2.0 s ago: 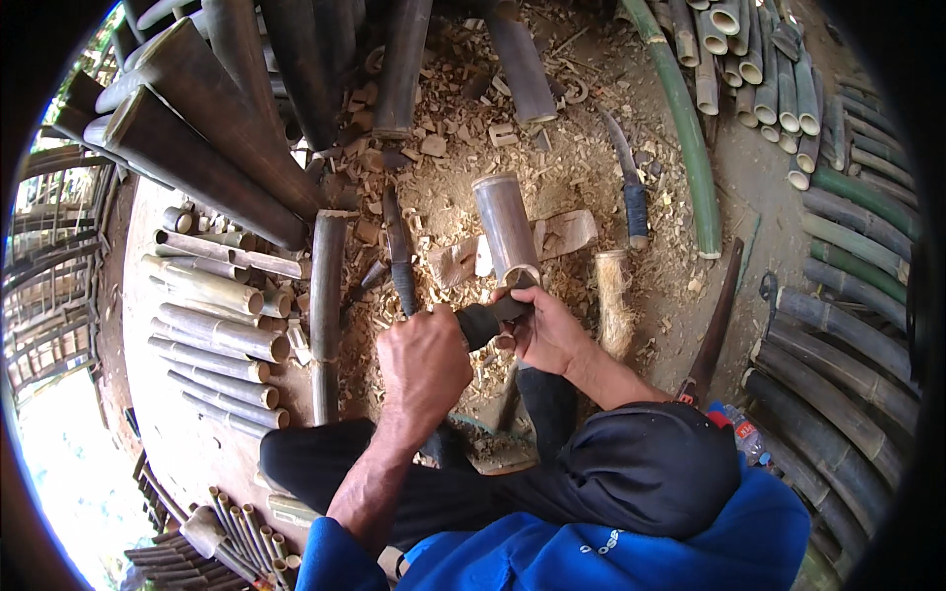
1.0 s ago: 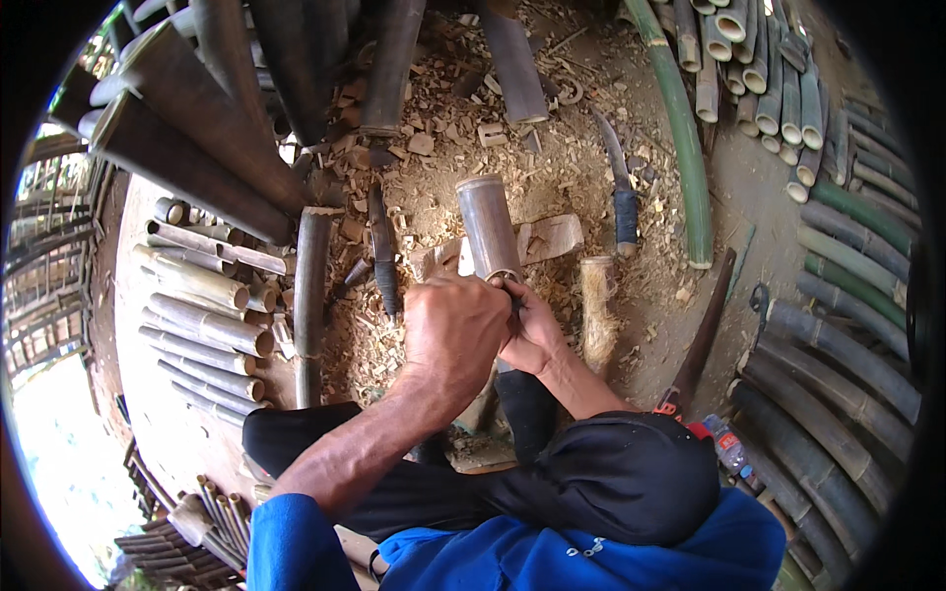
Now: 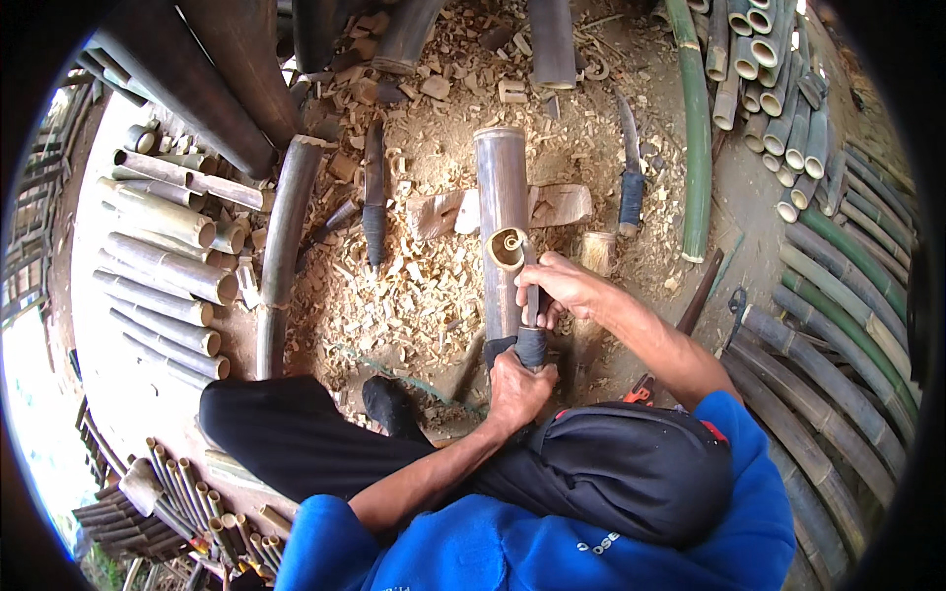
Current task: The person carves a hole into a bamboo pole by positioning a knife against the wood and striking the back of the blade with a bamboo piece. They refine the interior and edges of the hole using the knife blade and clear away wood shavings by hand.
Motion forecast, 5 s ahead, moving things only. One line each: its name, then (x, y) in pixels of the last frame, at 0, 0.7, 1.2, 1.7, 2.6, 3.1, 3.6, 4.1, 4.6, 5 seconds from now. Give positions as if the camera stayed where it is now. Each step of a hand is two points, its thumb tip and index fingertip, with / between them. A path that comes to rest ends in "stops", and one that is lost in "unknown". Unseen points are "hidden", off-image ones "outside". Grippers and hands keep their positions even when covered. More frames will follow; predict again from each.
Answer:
carving knife with black-wrapped handle: (531, 332) (522, 336) (438, 292) (451, 296) (560, 217) (621, 174) (645, 187) (539, 269) (619, 303) (587, 330)
left hand: (539, 372)/(518, 367) (529, 372)/(505, 365) (411, 316)/(399, 310) (437, 331)/(418, 318) (586, 304)/(629, 265) (568, 230)/(566, 172) (568, 228)/(579, 166) (597, 279)/(606, 192) (577, 295)/(600, 235) (562, 318)/(589, 270)
right hand: (513, 279)/(514, 297) (516, 281)/(515, 299) (480, 257)/(463, 262) (472, 257)/(461, 267) (579, 278)/(583, 262) (550, 203)/(551, 199) (559, 215)/(554, 206) (591, 268)/(569, 241) (560, 281)/(552, 255) (536, 284)/(535, 270)

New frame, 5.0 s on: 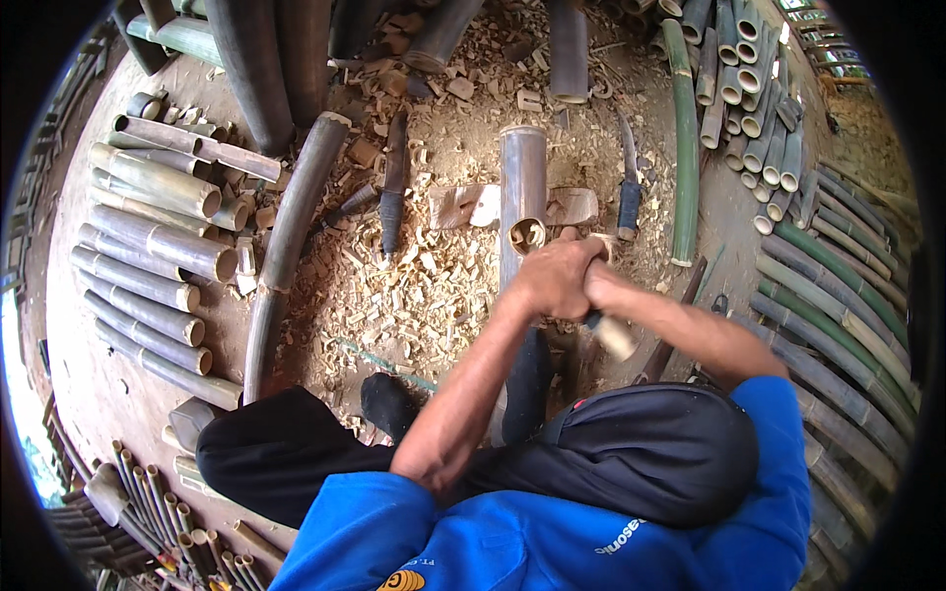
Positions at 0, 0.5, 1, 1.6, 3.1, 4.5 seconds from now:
carving knife with black-wrapped handle: (596, 319) (484, 326) (454, 299) (471, 266) (460, 292) (626, 168)
left hand: (574, 306)/(597, 262) (449, 346)/(444, 316) (454, 338)/(444, 314) (434, 280)/(437, 268) (457, 323)/(433, 310) (585, 225)/(572, 156)
right hand: (545, 277)/(541, 266) (512, 284)/(493, 293) (494, 264)/(480, 282) (506, 260)/(482, 267) (485, 256)/(471, 264) (555, 197)/(556, 191)

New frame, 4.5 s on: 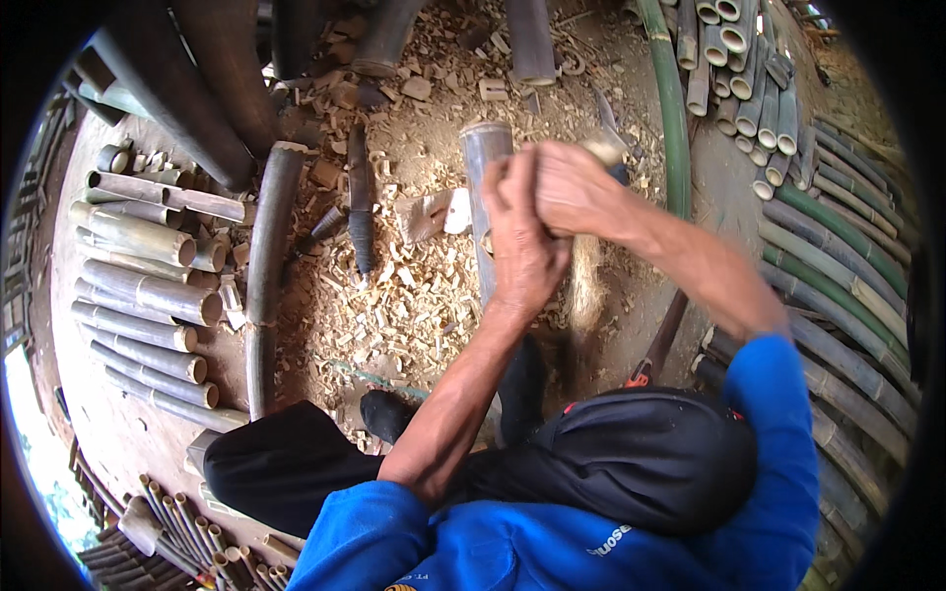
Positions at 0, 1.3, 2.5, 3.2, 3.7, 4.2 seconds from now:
carving knife with black-wrapped handle: (603, 154) hidden (464, 345) (482, 337) (474, 332) (498, 253)
left hand: (563, 222)/(538, 151) (593, 290)/(606, 188) (440, 372)/(431, 335) (481, 369)/(463, 347) (487, 360)/(460, 345) (439, 271)/(434, 276)
right hand: (529, 192)/(530, 186) (570, 282)/(556, 255) (497, 294)/(477, 303) (485, 290)/(480, 309) (477, 281)/(475, 303) (483, 236)/(463, 242)

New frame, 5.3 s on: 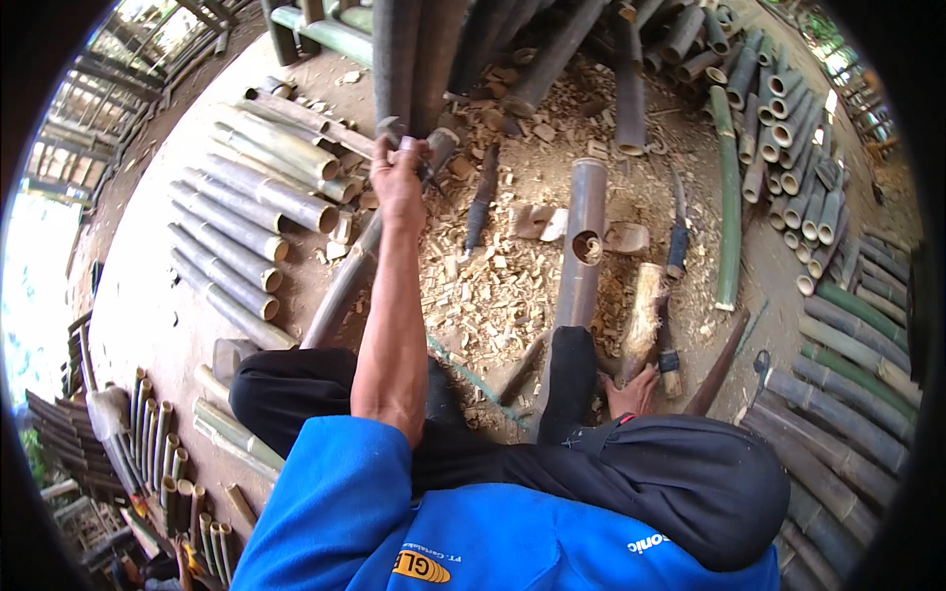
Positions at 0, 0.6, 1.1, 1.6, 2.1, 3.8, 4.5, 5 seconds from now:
frayed bamboo mallet: (641, 325) (688, 213) (544, 178) (559, 187) (556, 176) (706, 293) (693, 313) (714, 266)
metal chisel: (405, 149) (535, 216) (579, 232) (547, 224) (555, 242) (631, 264) (660, 216) (662, 234)
left hand: (409, 144)/(409, 133) (516, 182)/(516, 181) (549, 185)/(546, 177) (576, 197)/(564, 179) (575, 225)/(580, 240) (666, 283)/(657, 275) (663, 242)/(650, 247) (674, 259)/(661, 252)
right hand: (609, 379)/(649, 367) (688, 314)/(729, 244) (631, 236)/(603, 147) (643, 249)/(617, 182) (640, 248)/(625, 162) (674, 346)/(707, 319) (655, 363)/(686, 337) (702, 316)/(732, 293)

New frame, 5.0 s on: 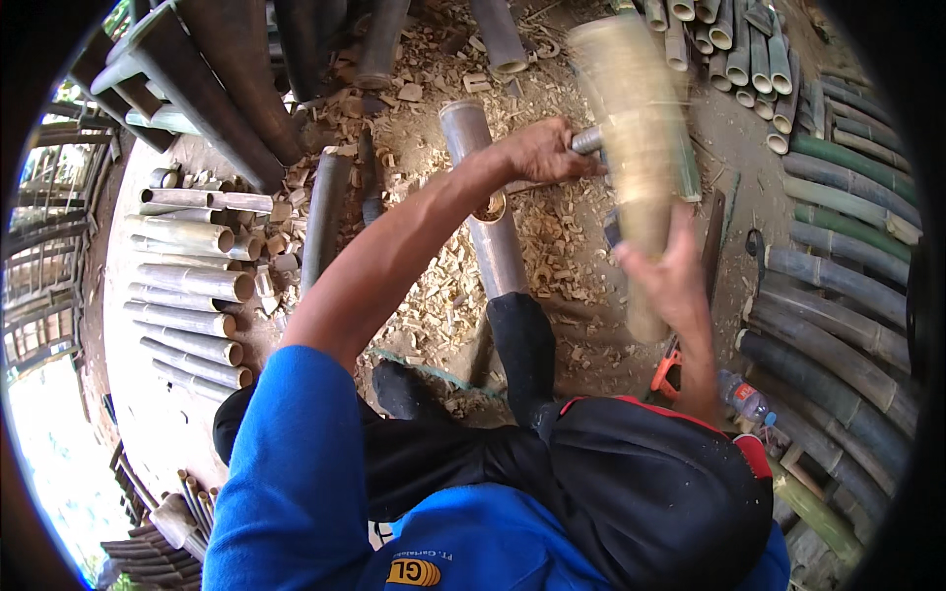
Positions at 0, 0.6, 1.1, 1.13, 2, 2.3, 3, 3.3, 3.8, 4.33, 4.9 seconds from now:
carving knife with black-wrapped handle: (612, 236) (612, 236) (612, 236) (612, 236) (612, 236) (612, 236) (612, 236) (612, 236) (637, 258) (586, 190) (481, 87)
frayed bamboo mallet: (639, 170) (615, 217) (556, 262) stops
metal chisel: (565, 151) (411, 163) (444, 287) stops
long dark bamboo pole: (321, 229) (321, 229) (321, 229) (328, 270) (513, 16) (509, 26) (506, 37) (324, 92) (330, 239) (324, 253) (324, 253)
left hand: (594, 172)/(579, 168) (429, 122)/(435, 142) (333, 285)/(305, 275) (331, 290)/(303, 281) (599, 71)/outside (573, 116)/outside (537, 135)/(500, 21) (347, 82)/(311, 49) (355, 223)/(312, 187) (569, 226)/(603, 180) (502, 162)/(451, 102)
right hand: (644, 235)/(678, 191) (597, 288)/(641, 240) (582, 300)/(594, 264) (581, 296)/(591, 261) (478, 187)/(486, 127) (471, 187)/(487, 129) (468, 202)/(479, 133) (596, 198)/(609, 173) (620, 253)/(620, 246) (564, 215)/(570, 194) (505, 156)/(499, 146)

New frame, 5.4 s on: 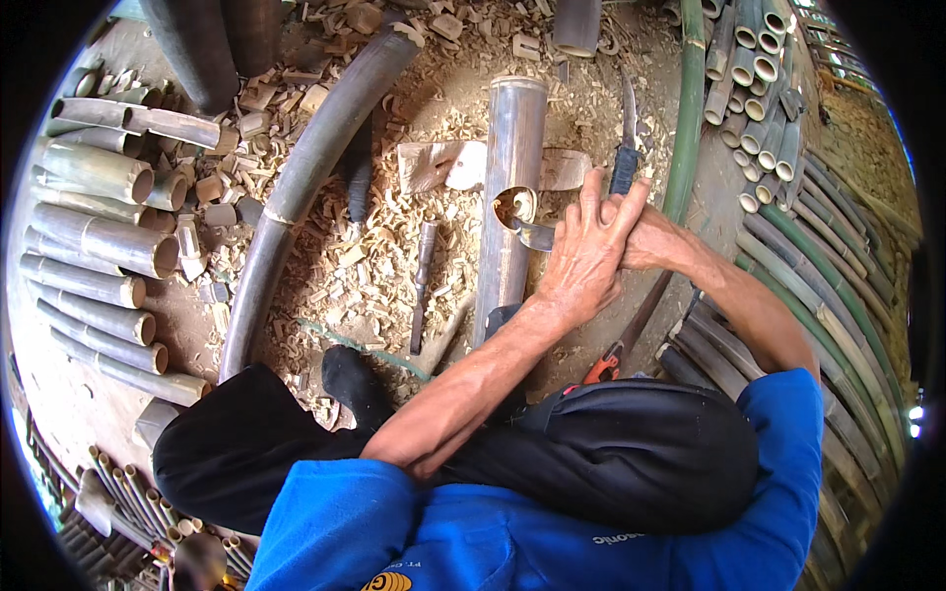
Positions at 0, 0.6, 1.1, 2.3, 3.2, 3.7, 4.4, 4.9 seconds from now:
carving knife with black-wrapped handle: (544, 238) (516, 336) (475, 280) (459, 299) (533, 310) (545, 285) (571, 235) (604, 313)
left hand: (601, 264)/(641, 182) (526, 313)/(589, 246) (420, 309)/(417, 283) (473, 337)/(439, 324) (524, 356)/(499, 335) (591, 235)/(653, 204) (609, 235)/(623, 152) (573, 295)/(633, 219)
right hand: (589, 252)/(584, 227) (499, 292)/(498, 257) (504, 243)/(470, 255) (472, 243)/(467, 251) (520, 277)/(493, 272) (576, 218)/(584, 194) (590, 226)/(586, 204) (547, 283)/(545, 242)

